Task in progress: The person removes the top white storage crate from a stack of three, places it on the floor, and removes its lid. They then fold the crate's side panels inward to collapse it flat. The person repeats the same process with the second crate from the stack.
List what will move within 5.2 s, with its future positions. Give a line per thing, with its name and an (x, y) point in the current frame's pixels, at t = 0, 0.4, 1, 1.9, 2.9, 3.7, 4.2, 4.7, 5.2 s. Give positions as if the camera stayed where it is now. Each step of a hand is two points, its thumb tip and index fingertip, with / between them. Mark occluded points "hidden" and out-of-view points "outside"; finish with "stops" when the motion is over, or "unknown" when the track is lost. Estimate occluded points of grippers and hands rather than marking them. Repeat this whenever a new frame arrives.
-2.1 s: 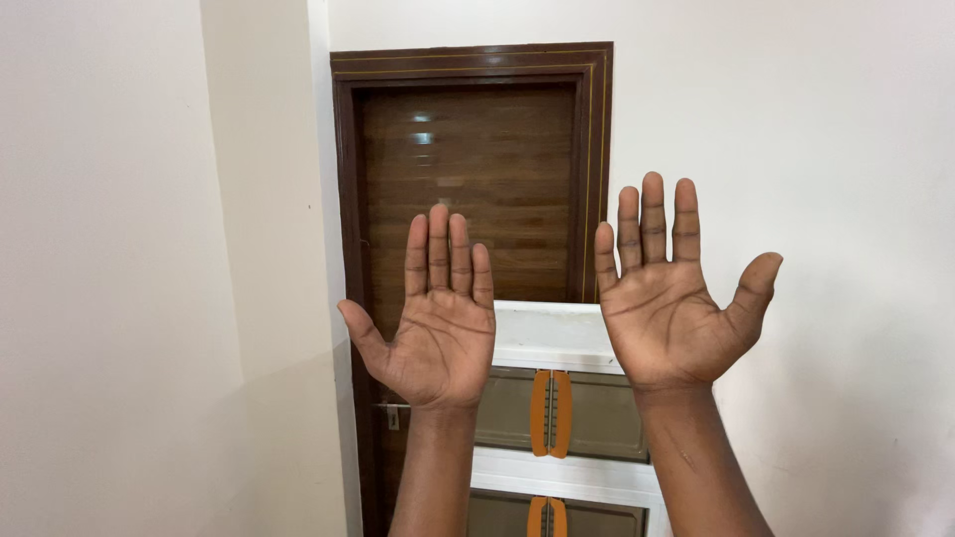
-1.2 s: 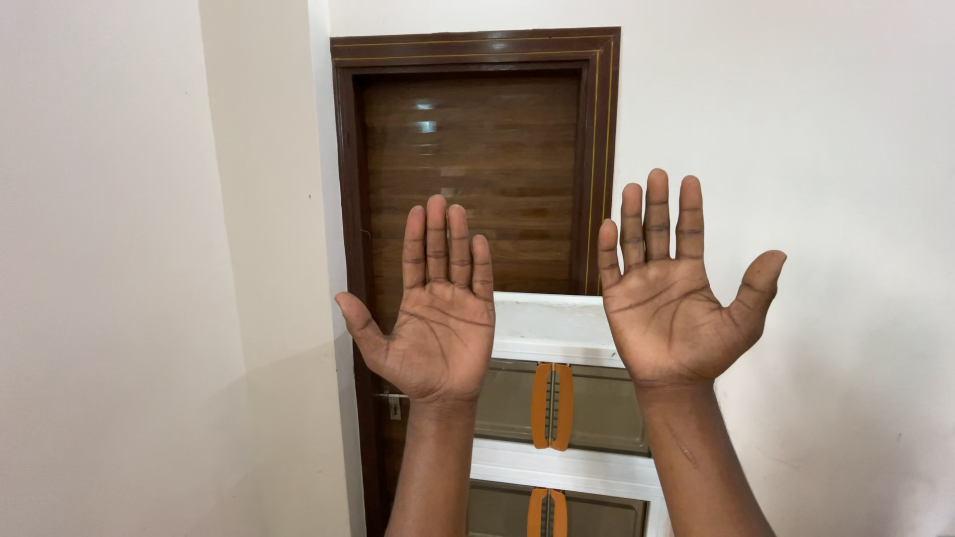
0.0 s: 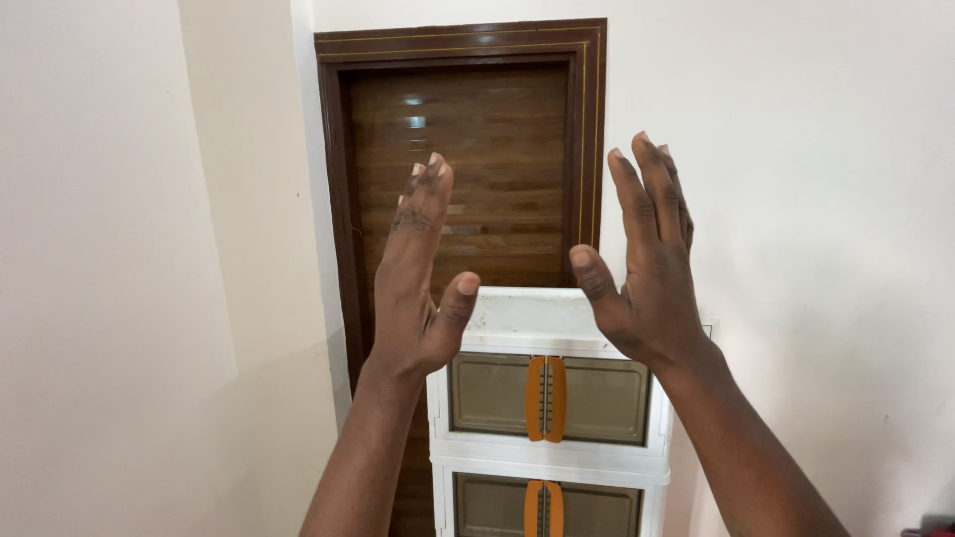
left hand: (472, 277)/(445, 176) (503, 273)/(461, 184) (415, 334)/(433, 276) (429, 453)/(453, 425) (423, 493)/(448, 468) (414, 479)/(444, 460) (428, 474)/(453, 455) (446, 446)/(460, 432) (442, 423)/(448, 414)
right hand: (575, 255)/(615, 158) (567, 246)/(620, 158) (664, 326)/(656, 266) (661, 455)/(647, 423) (687, 507)/(668, 481) (677, 524)/(666, 492) (708, 504)/(697, 479) (701, 446)/(700, 433) (711, 425)/(709, 415)

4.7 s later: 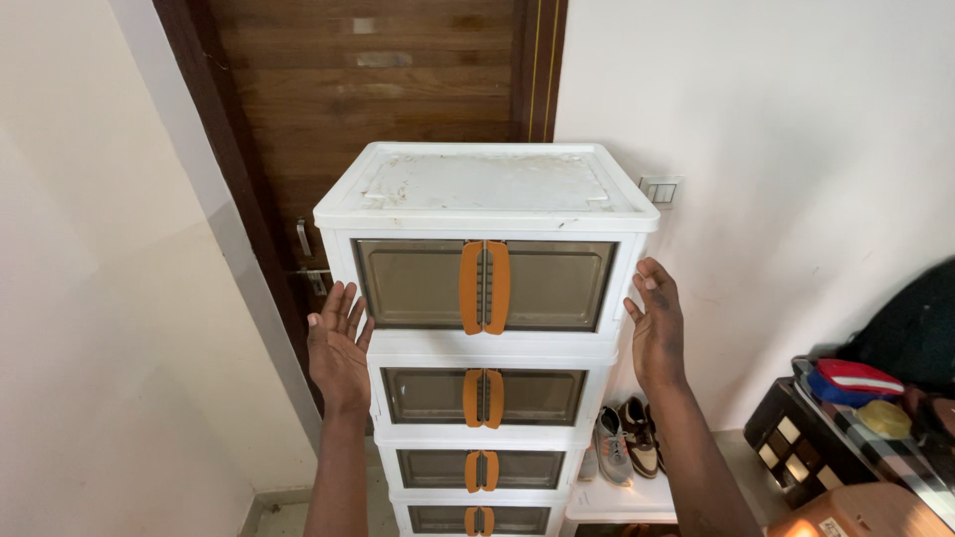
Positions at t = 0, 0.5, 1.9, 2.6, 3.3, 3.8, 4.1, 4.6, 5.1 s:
white storage crate with orange handles: (485, 263) (485, 263) (478, 252) (383, 277) (179, 446) outside outside outside outside
white plastic crate lid: (486, 185) (486, 185) (472, 188) (359, 205) (95, 368) outside outside outside outside
left hand: (311, 316)/(340, 286) (314, 277)/(331, 259) (339, 221)/(343, 220) (175, 265)/(190, 255) outside outside outside outside outside
right hand: (649, 283)/(647, 262) (661, 250)/(657, 234) (642, 209)/(634, 210) (565, 193)/(552, 190) (373, 263)/(358, 262) (320, 340)/(314, 336) (296, 396)/(295, 397) (284, 494)/(286, 493) outside

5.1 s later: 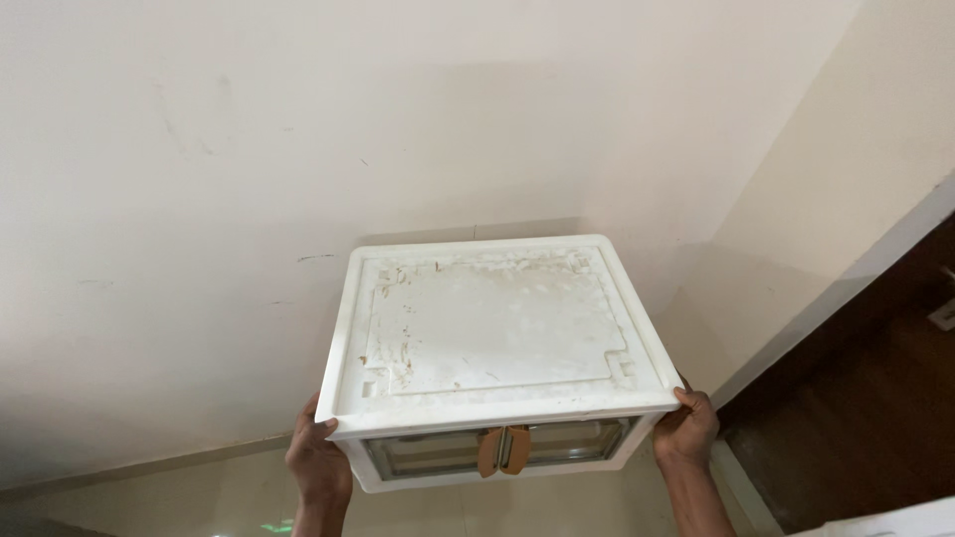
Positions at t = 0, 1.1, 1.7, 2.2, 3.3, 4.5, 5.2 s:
white storage crate with orange handles: (500, 398) (473, 420) (474, 444) stops
white plastic crate lid: (492, 324) (465, 365) (467, 389) stops
left hand: (326, 425)/(328, 390) (359, 448)/(353, 421) (373, 457)/(369, 432) (380, 457)/(377, 436) (390, 446)/(374, 441) (387, 451)/(376, 452) (383, 445)/(371, 453)
right hand: (680, 392)/(682, 387) (596, 400)/(591, 390) (581, 412)/(579, 404) (581, 412)/(575, 400) (553, 417)/(560, 406) (560, 407)/(566, 411) (559, 406)/(569, 411)

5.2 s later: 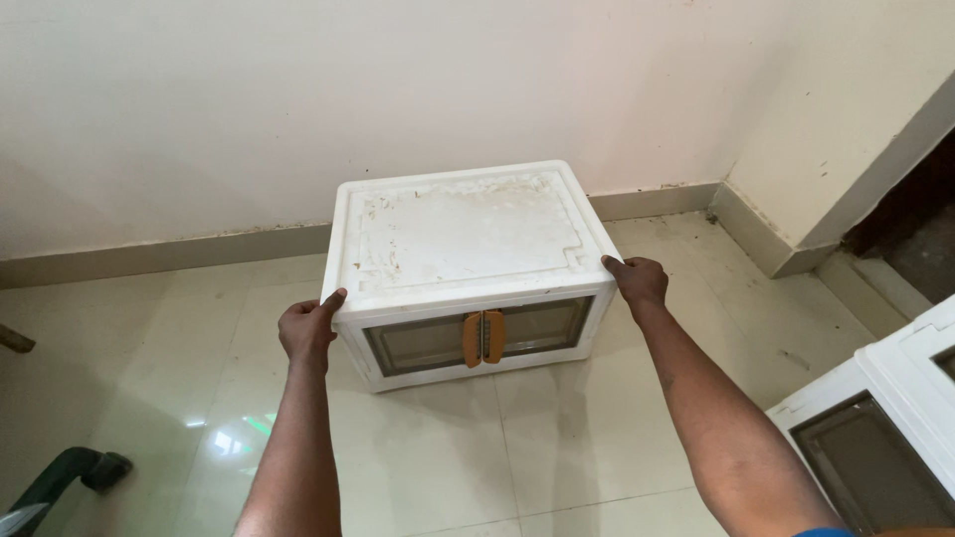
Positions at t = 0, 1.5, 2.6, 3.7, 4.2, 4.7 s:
left hand: (342, 294)/(326, 310) (323, 274)/(318, 284) (335, 273)/(328, 274) (325, 269)/(320, 271) stops
right hand: (603, 260)/(616, 273) (611, 241)/(619, 258) (539, 295)/(546, 261) (538, 282)/(536, 258) (616, 267)/(615, 239) (623, 230)/(646, 214)

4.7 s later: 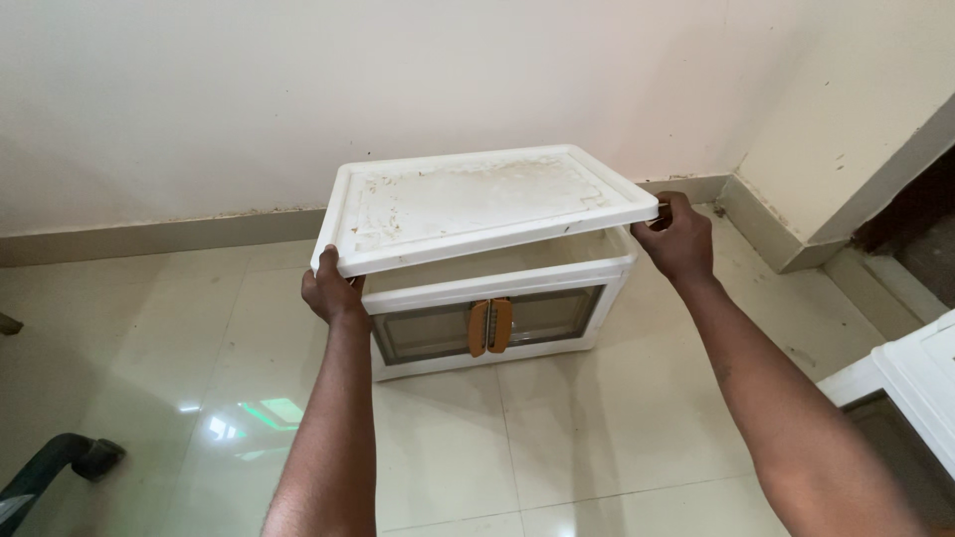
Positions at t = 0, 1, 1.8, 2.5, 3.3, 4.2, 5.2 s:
white plastic crate lid: (475, 203) (471, 209) (469, 193) (469, 198) (476, 184) (489, 158) (606, 169)
left hand: (329, 248)/(330, 255) (346, 265)/(334, 255) (344, 271)/(327, 249) (347, 272)/(332, 253) (346, 245)/(334, 236) (358, 228)/(347, 219) (489, 208)/(469, 189)
right hand: (635, 221)/(659, 205) (625, 230)/(627, 231) (621, 233)/(623, 228) (619, 236)/(620, 230) (629, 212)/(635, 207) (657, 198)/(658, 196) (784, 235)/(772, 233)

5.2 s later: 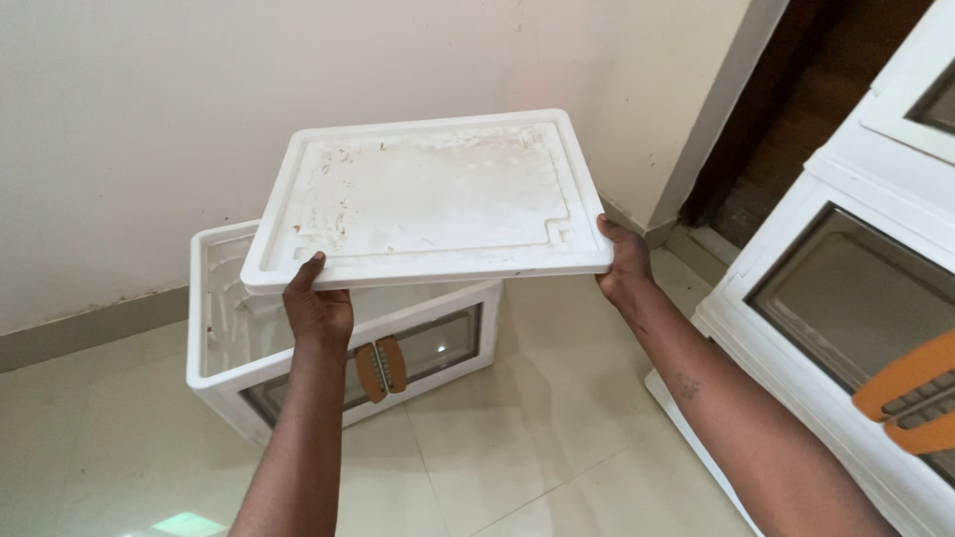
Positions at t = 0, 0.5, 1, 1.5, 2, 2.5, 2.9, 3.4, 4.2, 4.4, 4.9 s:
white plastic crate lid: (433, 195) (526, 171) (554, 173) (579, 209) (593, 232) (593, 250) (581, 250) (575, 253) (577, 262) stops
left hand: (323, 258)/(305, 243) (488, 229)/(460, 205) (516, 212)/(499, 200) (540, 249)/(532, 235) (577, 295)/(552, 267) (569, 309)/(553, 282) (568, 308)/(550, 291) (560, 301)/(554, 307) (560, 307)/(559, 316) (565, 296)/(566, 302) (508, 237)/(507, 240)
right hand: (601, 219)/(595, 219) (666, 233)/(656, 231) (664, 264)/(654, 261) (660, 292)/(652, 287) (635, 311)/(635, 310) (620, 322)/(623, 321) (611, 319)/(609, 320) (595, 335)/(610, 331) (586, 334)/(601, 329) (581, 317)/(579, 313) (537, 260)/(530, 268)

